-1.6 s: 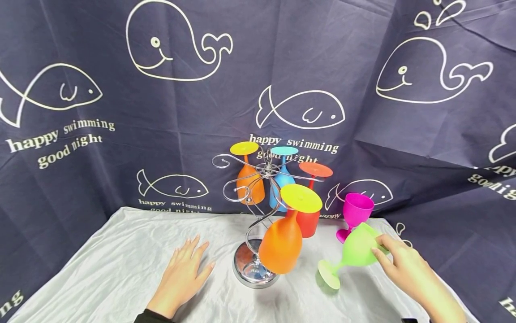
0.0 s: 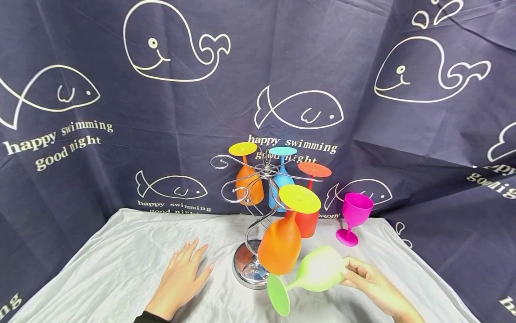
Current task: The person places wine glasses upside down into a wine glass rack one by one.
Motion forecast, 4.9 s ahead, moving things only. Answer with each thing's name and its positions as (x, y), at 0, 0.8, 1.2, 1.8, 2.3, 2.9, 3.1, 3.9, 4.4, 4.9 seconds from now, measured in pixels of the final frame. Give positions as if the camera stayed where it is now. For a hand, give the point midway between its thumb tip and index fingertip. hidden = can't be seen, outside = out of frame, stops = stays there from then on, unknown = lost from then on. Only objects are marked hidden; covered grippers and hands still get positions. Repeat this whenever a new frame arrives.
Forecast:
light green plastic wine glass: (316, 272) (294, 288) (283, 296) (275, 299) (271, 298) (271, 297) (272, 298) (267, 303) stops
left hand: (206, 258) (206, 259) (206, 260) (206, 260) (208, 260) (226, 264) (240, 271) unknown
right hand: (339, 276) (314, 288) (300, 296) (286, 303) (280, 305) (279, 305) (279, 305) (279, 311) stops

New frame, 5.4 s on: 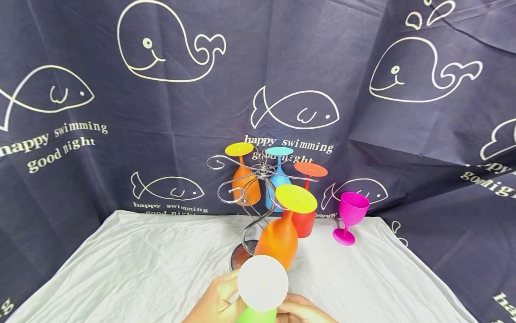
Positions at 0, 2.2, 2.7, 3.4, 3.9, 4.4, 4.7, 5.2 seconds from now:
light green plastic wine glass: (260, 304) hidden hidden (238, 293) (221, 280) (202, 261) (197, 248) (199, 229)
right hand: (267, 310) (293, 275) (301, 269) (304, 269) (303, 272) stops

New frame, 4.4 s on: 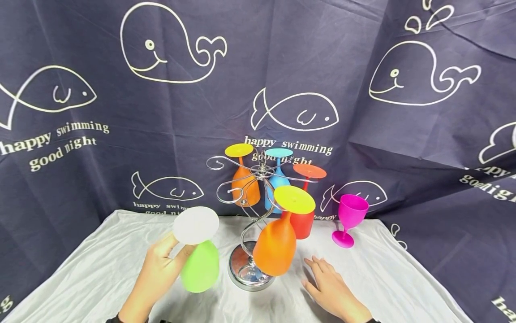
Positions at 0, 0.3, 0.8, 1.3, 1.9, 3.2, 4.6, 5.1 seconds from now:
light green plastic wine glass: (201, 260) (195, 248) (197, 229) (208, 214) (220, 206) (221, 196) (219, 200) (217, 201)
left hand: (193, 239) (187, 227) (189, 209) (202, 193) (216, 185) (217, 172) (213, 178) (211, 180)

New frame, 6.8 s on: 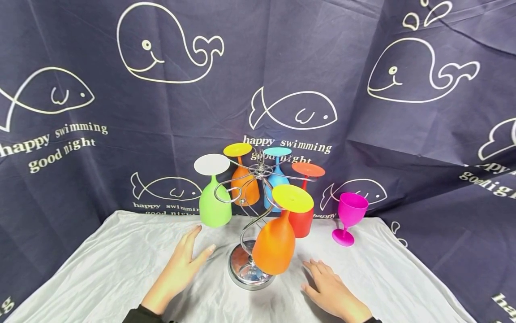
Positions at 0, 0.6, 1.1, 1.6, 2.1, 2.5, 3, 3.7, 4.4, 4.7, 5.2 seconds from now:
left hand: (201, 237) (204, 257) (206, 261) stops
right hand: (300, 279) (300, 280) (300, 279) (303, 272) (315, 252) (330, 231) (344, 212) (348, 211) (351, 216) stops

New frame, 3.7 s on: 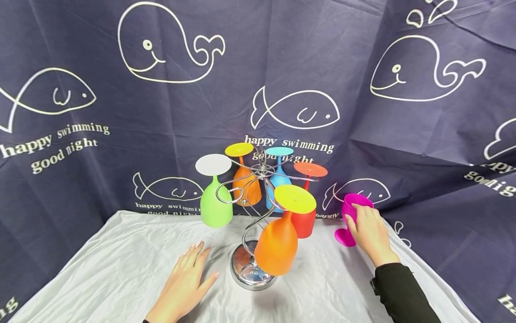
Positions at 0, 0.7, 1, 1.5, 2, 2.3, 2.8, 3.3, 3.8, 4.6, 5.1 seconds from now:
magenta plastic wine glass: (354, 215) (355, 218) (355, 218) (356, 218) (351, 225) (340, 234) (332, 248) (319, 264) (306, 277) (287, 293) (275, 297)
right hand: (351, 211) (354, 216) (356, 218) (358, 217) (359, 221) (355, 231) (350, 247) (341, 261) (328, 275) (304, 291) (285, 296)

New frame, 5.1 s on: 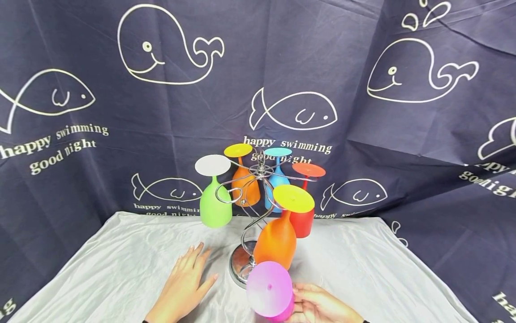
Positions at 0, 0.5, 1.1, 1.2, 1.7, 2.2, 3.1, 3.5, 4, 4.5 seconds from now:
magenta plastic wine glass: (274, 296) (269, 295) (265, 295) (265, 295) (262, 297) (259, 299) (258, 302) stops
left hand: (209, 265) (210, 265) (219, 264) (222, 264) (235, 270) (249, 284) (256, 292) stops
right hand: (284, 295) (276, 302) (269, 305) (268, 305) (266, 308) (265, 310) (265, 315) (265, 312) (265, 303) (270, 286)

